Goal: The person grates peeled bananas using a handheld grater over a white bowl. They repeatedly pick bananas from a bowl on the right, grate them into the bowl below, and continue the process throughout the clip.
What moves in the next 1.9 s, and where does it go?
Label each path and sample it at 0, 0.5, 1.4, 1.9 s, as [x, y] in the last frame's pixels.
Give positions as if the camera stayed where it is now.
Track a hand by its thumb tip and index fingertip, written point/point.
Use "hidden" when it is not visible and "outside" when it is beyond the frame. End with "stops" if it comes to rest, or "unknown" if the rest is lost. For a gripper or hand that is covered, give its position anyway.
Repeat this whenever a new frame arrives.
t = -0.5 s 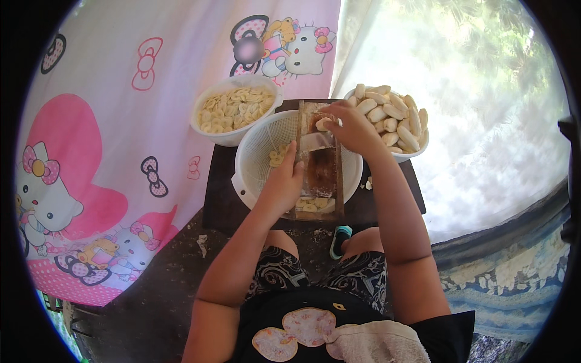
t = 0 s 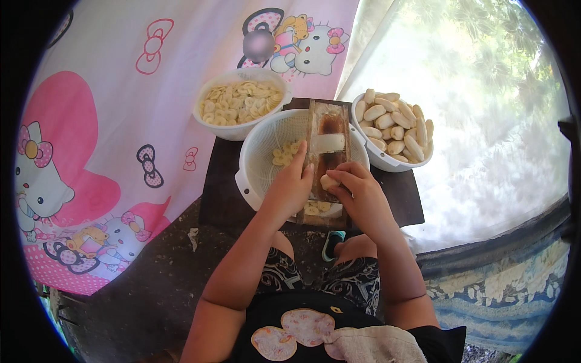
peeled banana piece: [329, 182] [328, 179] [329, 155] [327, 161]
right hand: [333, 188]/[330, 174] [333, 179]/[330, 166] [330, 160]/[331, 147] [328, 166]/[327, 151]

